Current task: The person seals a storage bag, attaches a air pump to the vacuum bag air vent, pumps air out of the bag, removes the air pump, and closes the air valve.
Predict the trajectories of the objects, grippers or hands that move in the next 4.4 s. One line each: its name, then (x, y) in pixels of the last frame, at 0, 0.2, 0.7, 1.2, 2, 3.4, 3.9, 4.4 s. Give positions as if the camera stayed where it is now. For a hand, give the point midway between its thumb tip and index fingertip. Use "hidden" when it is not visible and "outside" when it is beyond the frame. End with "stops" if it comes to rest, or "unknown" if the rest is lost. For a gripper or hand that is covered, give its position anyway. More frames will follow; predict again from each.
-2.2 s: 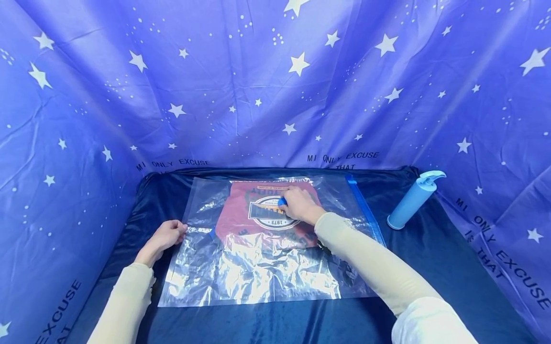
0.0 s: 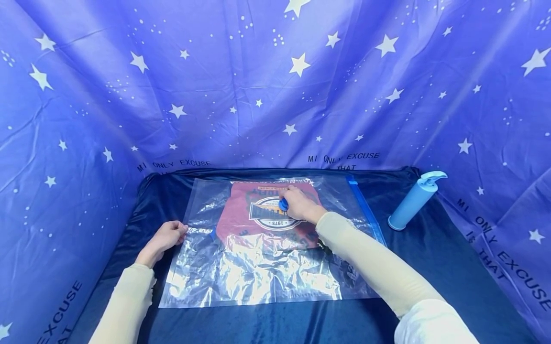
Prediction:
round blue valve cap: (284, 204) (285, 203) (287, 202) (291, 202) (302, 206) (319, 211) (328, 213) (332, 215)
right hand: (293, 207) (293, 206) (295, 205) (297, 203) (306, 206) (324, 211) (332, 214) (337, 216)

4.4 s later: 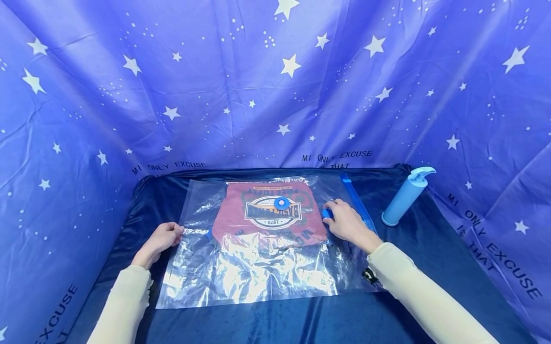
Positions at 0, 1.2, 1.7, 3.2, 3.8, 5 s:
round blue valve cap: (326, 213) (352, 217) (364, 220) (397, 240) stops
right hand: (331, 214) (356, 218) (368, 221) (402, 242) (408, 228) (413, 197)

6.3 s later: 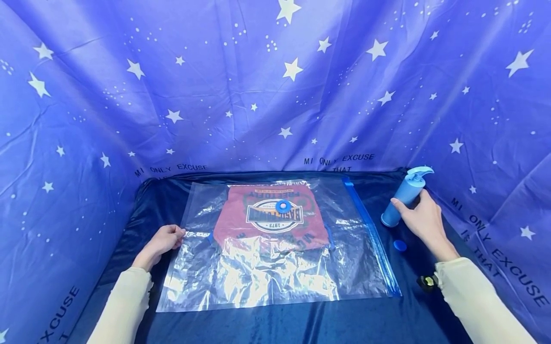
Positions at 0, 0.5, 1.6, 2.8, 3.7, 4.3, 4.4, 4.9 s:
light blue hand air pump: (404, 197) (400, 194) (383, 187) (354, 184) (336, 181) (325, 182) (322, 181) (305, 181)
right hand: (411, 197) (407, 193) (389, 187) (361, 184) (341, 182) (329, 182) (326, 181) (308, 180)

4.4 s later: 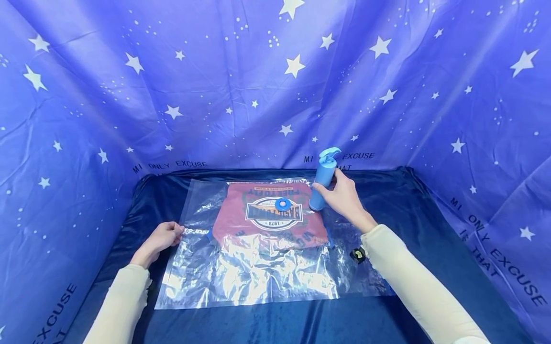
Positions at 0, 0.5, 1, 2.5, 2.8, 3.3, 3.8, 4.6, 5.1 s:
light blue hand air pump: (323, 180) (305, 179) (288, 178) (283, 180) stops
left hand: (188, 233) (188, 233) (188, 233) (189, 211) (229, 199) (285, 199) (292, 198) stops
right hand: (327, 180) (309, 179) (292, 179) (286, 181) (287, 181) (286, 182) (287, 174) (287, 164) (288, 164)

